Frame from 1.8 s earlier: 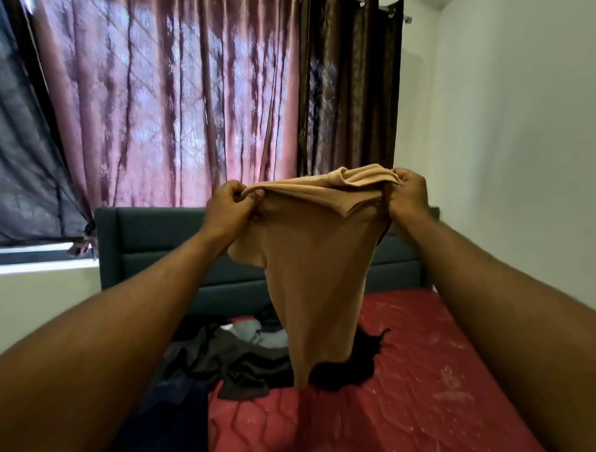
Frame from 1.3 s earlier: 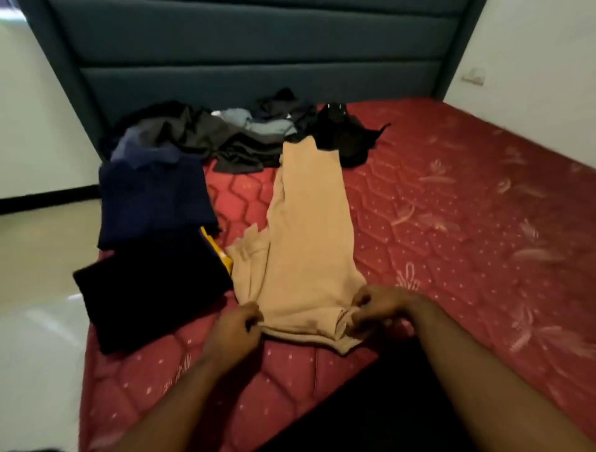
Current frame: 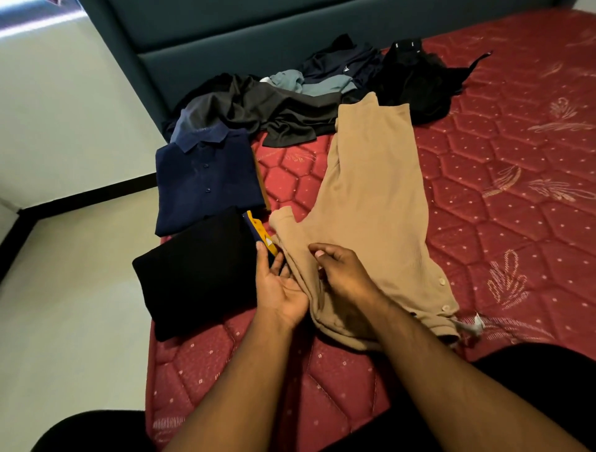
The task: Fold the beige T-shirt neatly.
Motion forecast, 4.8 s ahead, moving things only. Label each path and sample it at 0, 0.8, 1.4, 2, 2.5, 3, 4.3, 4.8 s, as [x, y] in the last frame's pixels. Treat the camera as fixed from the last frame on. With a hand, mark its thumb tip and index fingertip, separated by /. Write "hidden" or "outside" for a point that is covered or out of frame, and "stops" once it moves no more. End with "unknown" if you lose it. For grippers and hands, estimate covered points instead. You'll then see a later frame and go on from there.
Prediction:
beige T-shirt: [372, 228] [377, 232] [373, 227] [376, 226] [379, 229] [380, 228] [356, 210] [353, 276]
left hand: [267, 238]/[294, 244] [300, 266]/[308, 245] [281, 252]/[289, 249] [365, 281]/[367, 259] [390, 299]/[388, 285] [340, 350]/[350, 291] [345, 292]/[351, 241] [307, 302]/[318, 292]
right hand: [316, 254]/[303, 248] [355, 255]/[345, 225] [342, 257]/[329, 235] [390, 252]/[394, 238] [402, 242]/[400, 239] [400, 285]/[382, 257] [377, 275]/[367, 232] [400, 305]/[432, 307]

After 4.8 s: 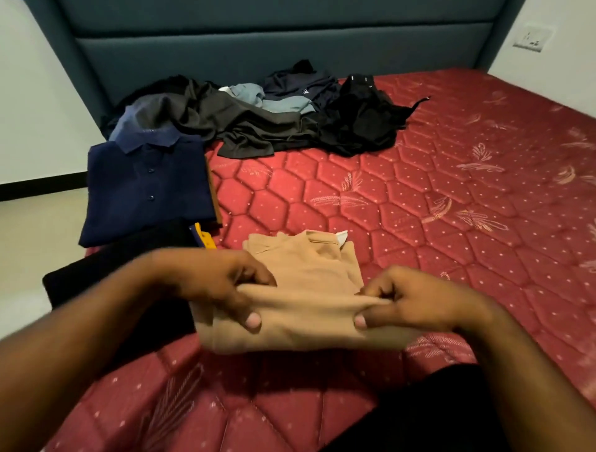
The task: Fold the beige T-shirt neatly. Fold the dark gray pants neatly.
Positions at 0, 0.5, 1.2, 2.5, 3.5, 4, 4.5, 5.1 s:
beige T-shirt: [305, 298] [299, 274] [117, 257] [121, 269] stops
dark gray pants: [223, 119] [223, 119] [223, 119] [223, 119] [252, 127] [331, 145] [412, 179] [321, 306]
light blue pants: [268, 100] [268, 100] [268, 100] [268, 100] [268, 100] [345, 88] [465, 119] [432, 156]
navy garment with white logo: [301, 87] [301, 87] [301, 87] [301, 87] [301, 87] [301, 81] [425, 88] hidden
long black garment: [149, 91] [149, 91] [149, 91] [149, 91] [149, 91] [233, 105] [325, 93] [270, 123]
black pants with metal clasps: [363, 116] [363, 116] [363, 116] [363, 116] [363, 116] [388, 129] [507, 148] [505, 169]
left hand: [256, 327]/[269, 316] [263, 291]/[246, 291] [39, 294]/[9, 265] [225, 182]/[210, 142] unknown
right hand: [350, 329]/[380, 331] [328, 259]/[353, 251] [175, 235]/[181, 209] [239, 197]/[245, 178] [298, 129]/[324, 103] unknown

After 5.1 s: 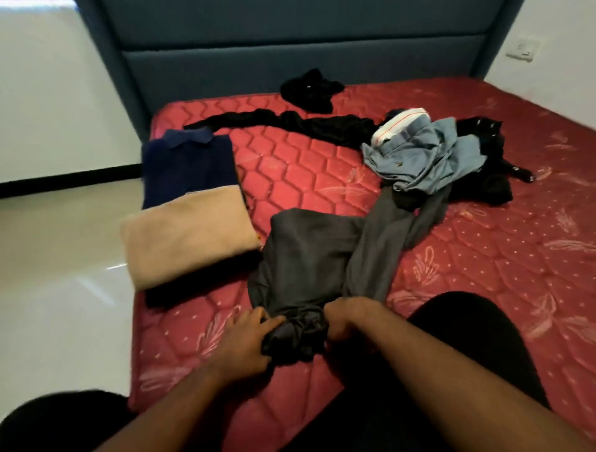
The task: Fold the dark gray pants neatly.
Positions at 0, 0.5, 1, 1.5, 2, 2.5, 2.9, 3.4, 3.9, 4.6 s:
dark gray pants: [326, 266] [316, 323] [316, 372] [330, 375] [333, 75] [309, 224] [309, 228] [317, 237] [317, 230] [276, 199]
left hand: [270, 359]/[281, 323] [247, 309]/[235, 293] [264, 340]/[270, 331] [302, 359]/[301, 353] outside [283, 331]/[282, 304] [283, 341]/[278, 309] [312, 249]/[304, 223] [295, 222]/[292, 220] [280, 77]/[290, 101]
right hand: [323, 344]/[333, 330] [309, 342]/[319, 344] [317, 333]/[317, 301] [315, 338]/[298, 316] outside [331, 317]/[317, 288] [332, 312]/[314, 300] [330, 321]/[319, 307] [322, 262]/[310, 250] [312, 98]/[303, 89]

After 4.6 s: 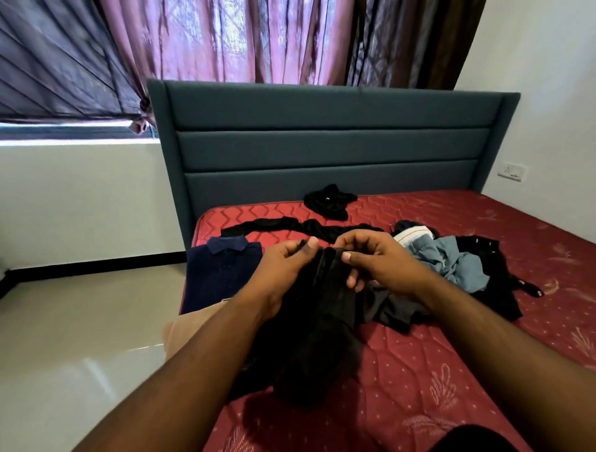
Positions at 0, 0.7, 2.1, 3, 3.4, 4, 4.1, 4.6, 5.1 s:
dark gray pants: [312, 326] [319, 332] [348, 211] [349, 206] [355, 176] outside outside [324, 42] [341, 45]
left hand: [320, 245]/[325, 257] [311, 252]/[322, 235] [239, 196]/[255, 200] [193, 95]/[206, 92] [195, 57]/[184, 47] unknown
right hand: [341, 256]/[335, 252] [333, 254]/[323, 246] [397, 97]/[395, 91] [412, 56]/[395, 44] outside unknown

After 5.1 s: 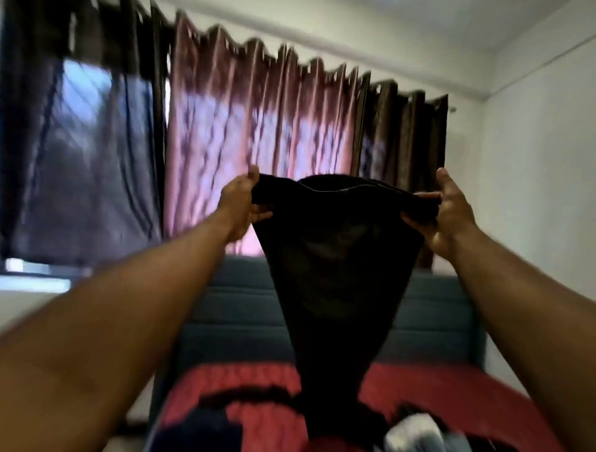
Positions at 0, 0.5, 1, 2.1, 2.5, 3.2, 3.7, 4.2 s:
dark gray pants: [337, 289] outside outside outside outside outside outside [355, 394]
left hand: [256, 165]/[267, 180] outside outside outside outside outside [308, 344]/[308, 329] [321, 322]/[318, 295]
right hand: [436, 168]/[416, 195] outside outside outside outside outside [406, 350]/[401, 331] [431, 331]/[423, 318]

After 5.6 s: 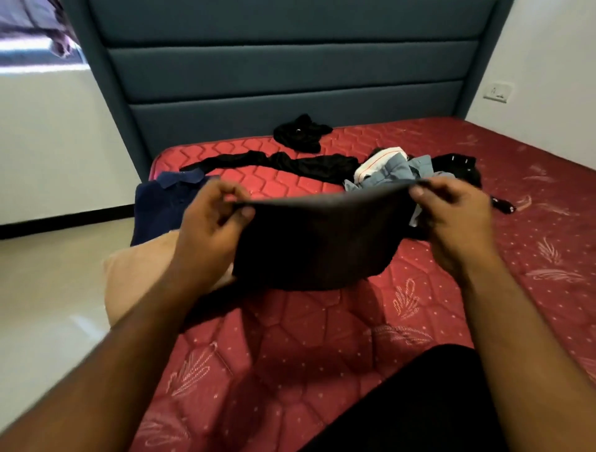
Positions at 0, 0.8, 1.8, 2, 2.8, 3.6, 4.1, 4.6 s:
dark gray pants: [317, 240] [317, 55] [313, 254] [311, 256] [306, 254] [275, 215] [275, 210] [279, 209]
light blue pants: [396, 171] [396, 171] [396, 171] [396, 171] [396, 171] [396, 171] [396, 171] [367, 209]
left hand: [251, 212]/[249, 202] outside [272, 204]/[276, 205] [280, 207]/[281, 211] [315, 266]/[306, 250] [239, 189]/[226, 167] [314, 223]/[311, 209] [318, 255]/[315, 228]
right hand: [409, 191]/[409, 186] outside [361, 217]/[361, 217] [349, 219]/[352, 220] [348, 241]/[352, 238] [301, 181]/[308, 165] [365, 216]/[371, 198] [327, 270]/[325, 270]

